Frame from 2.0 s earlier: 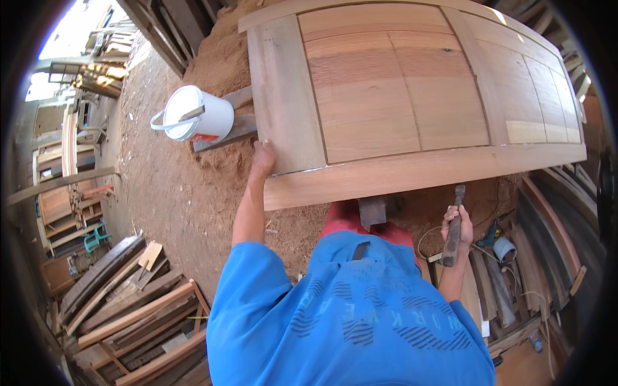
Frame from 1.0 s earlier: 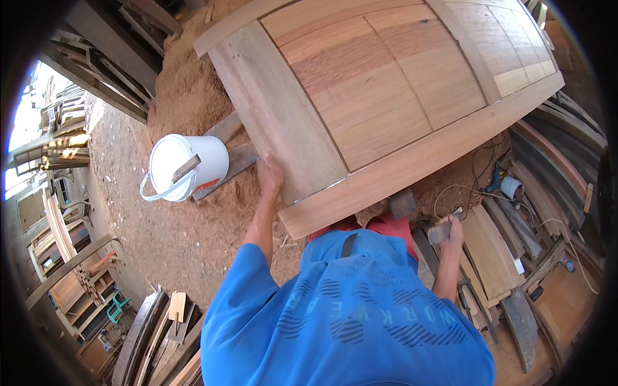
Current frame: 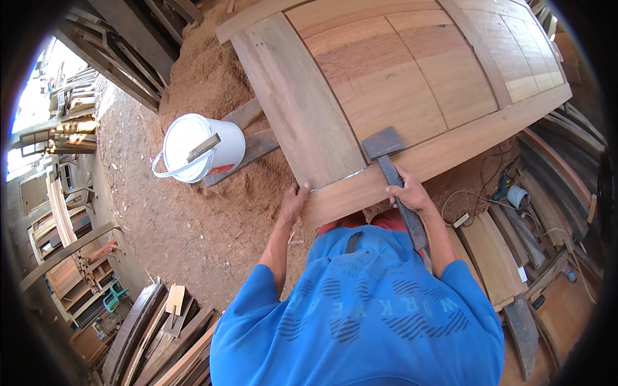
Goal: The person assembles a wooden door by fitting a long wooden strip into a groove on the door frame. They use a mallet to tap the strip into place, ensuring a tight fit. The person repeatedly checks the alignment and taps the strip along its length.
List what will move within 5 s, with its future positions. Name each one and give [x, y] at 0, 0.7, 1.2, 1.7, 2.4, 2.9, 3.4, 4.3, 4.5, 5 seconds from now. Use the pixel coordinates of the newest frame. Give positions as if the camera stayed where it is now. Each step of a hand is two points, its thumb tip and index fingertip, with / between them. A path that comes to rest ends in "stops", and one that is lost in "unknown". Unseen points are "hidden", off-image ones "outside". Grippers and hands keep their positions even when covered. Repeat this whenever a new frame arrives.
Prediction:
dark wooden mallet: [393, 178] [457, 207] [430, 210] [429, 212] [389, 243] [397, 242] [442, 229] [451, 209] [480, 209] [518, 194]
left hand: [306, 182]/[307, 183] [291, 157]/[297, 161] [287, 146]/[294, 154] [287, 148]/[289, 155] [284, 150]/[290, 155] [297, 160]/[295, 166] [306, 191]/[303, 185] [330, 175]/[314, 160] [457, 192]/[453, 183] [505, 134]/[504, 117]
right hand: [389, 189]/[388, 166] [453, 209]/[454, 202] [438, 194]/[434, 198] [434, 196]/[429, 200] [387, 223]/[385, 231] [397, 226]/[389, 232] [445, 219]/[442, 219] [454, 196]/[450, 199] [483, 198]/[481, 200] [520, 186]/[518, 187]

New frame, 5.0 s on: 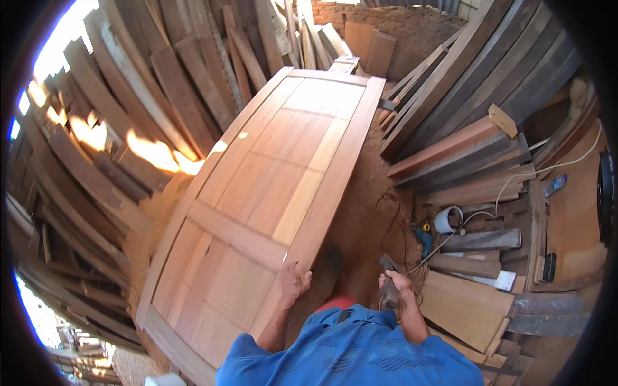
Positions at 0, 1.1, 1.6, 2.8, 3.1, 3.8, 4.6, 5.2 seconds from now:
dark wooden mallet: [389, 281] [384, 131] [404, 135] [371, 99] [351, 90] [353, 111] [312, 83] [250, 88]
left hand: [309, 274]/[296, 263] [337, 186]/[329, 173] [355, 168]/[340, 156] [314, 135]/[300, 132] [292, 127]/[277, 126] [240, 127]/[232, 131] [267, 120]/[256, 120] [265, 121]/[256, 123]
right hand: [387, 271]/[383, 276] [380, 129]/[379, 132] [399, 130]/[400, 131] [367, 100]/[368, 102] [354, 93]/[355, 94] [352, 113]/[359, 115] [314, 87]/[315, 84] [250, 93]/[245, 92]

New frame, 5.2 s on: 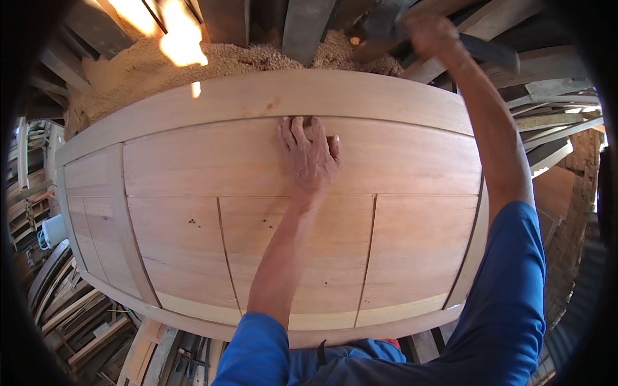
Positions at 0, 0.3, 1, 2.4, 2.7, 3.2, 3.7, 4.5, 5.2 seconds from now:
dark wooden mallet: [430, 37] [419, 42] [413, 56] [421, 64] [399, 233] [407, 339] [409, 348] [386, 369] [373, 367]
left hand: [337, 141]/[317, 121] [333, 141]/[312, 120] [335, 139]/[312, 118] [334, 139]/[309, 121] [320, 134]/[297, 119] [355, 208]/[348, 186] [371, 237]/[372, 216] [395, 147]/[393, 119] [402, 133]/[395, 112]
right hand: [414, 42]/[413, 26] [417, 44]/[414, 30] [404, 59]/[396, 46] [411, 69]/[413, 53] [388, 244]/[400, 240] [403, 343]/[402, 339] [416, 339]/[411, 342] [394, 357]/[390, 360] [376, 356]/[374, 359]

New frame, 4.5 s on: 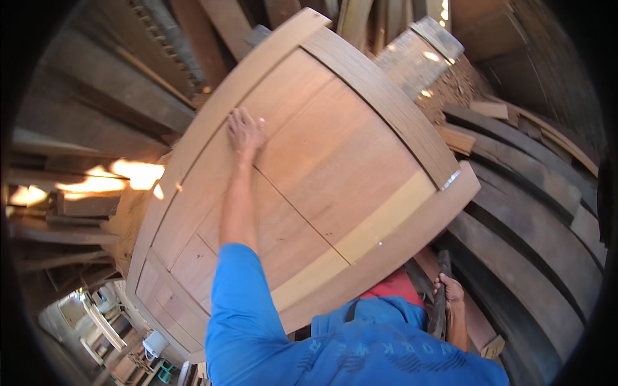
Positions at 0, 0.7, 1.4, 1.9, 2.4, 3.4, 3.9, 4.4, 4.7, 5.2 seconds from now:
dark wooden mallet: [441, 291] [423, 296] [395, 229] [386, 227] [386, 227] [386, 227] [386, 227] [389, 227] [394, 223] [395, 212]
left hand: [256, 119]/[237, 109] [249, 109]/[236, 104] [274, 143]/[258, 128] [274, 144]/[257, 128] unknown
right hand: [443, 272]/[439, 278] [420, 282]/[418, 286] [388, 235]/[394, 224] [459, 184]/[461, 163] [450, 197]/[448, 179] [463, 187]/[460, 168] [466, 178]/[468, 163] [386, 246]/[402, 226] [387, 236]/[397, 218] [388, 220]/[395, 213]

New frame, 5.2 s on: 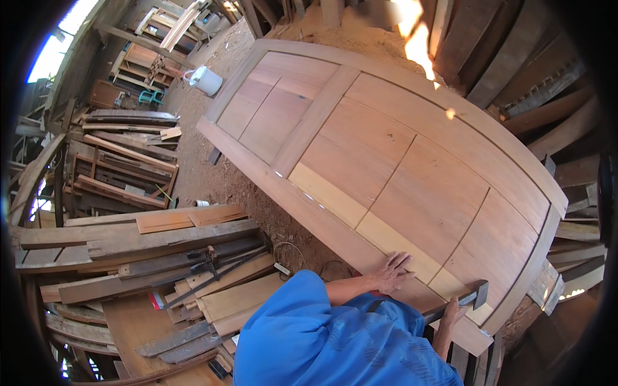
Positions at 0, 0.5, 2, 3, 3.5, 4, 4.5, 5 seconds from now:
dark wooden mallet: [461, 303] [415, 243] [368, 210] [363, 210] [346, 205] [341, 203] [323, 201] [289, 194]
left hand: [400, 290]/[415, 273] [381, 266]/[386, 252] [283, 197]/[289, 182] [261, 184]/[258, 169] [278, 150]/[270, 133] [278, 143]/[271, 129] [284, 143]/[281, 128] [298, 145]/[299, 125]
right hand: [453, 300]/[455, 303] [406, 249]/[419, 246] [361, 218]/[376, 211] [354, 215]/[371, 214] [340, 199]/[349, 210] [334, 200]/[345, 210] [320, 202]/[325, 207] [284, 200]/[290, 203]

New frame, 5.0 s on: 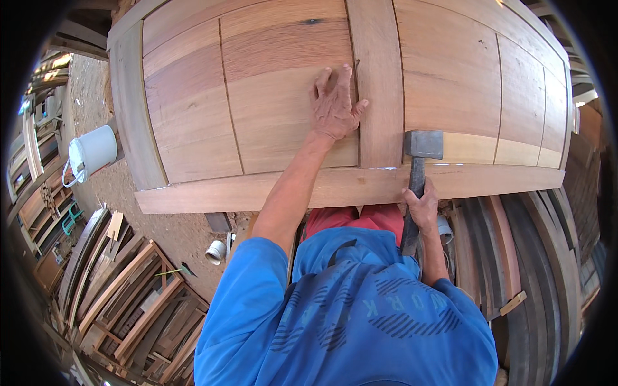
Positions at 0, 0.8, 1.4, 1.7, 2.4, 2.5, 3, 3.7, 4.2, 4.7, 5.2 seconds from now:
dark wooden mallet: [417, 180] [416, 181] [424, 181] [414, 183] [428, 179] [428, 180] [437, 184] [435, 181] [440, 175] [442, 163] [443, 144]
right hand: [408, 189]/[414, 186] [406, 193]/[413, 191] [415, 188]/[419, 186] [406, 194]/[411, 190] [417, 186]/[423, 184] [415, 187]/[422, 185] [427, 189]/[432, 188] [426, 181]/[430, 183] [432, 173]/[433, 178] [432, 161]/[430, 162] [431, 137]/[430, 143]

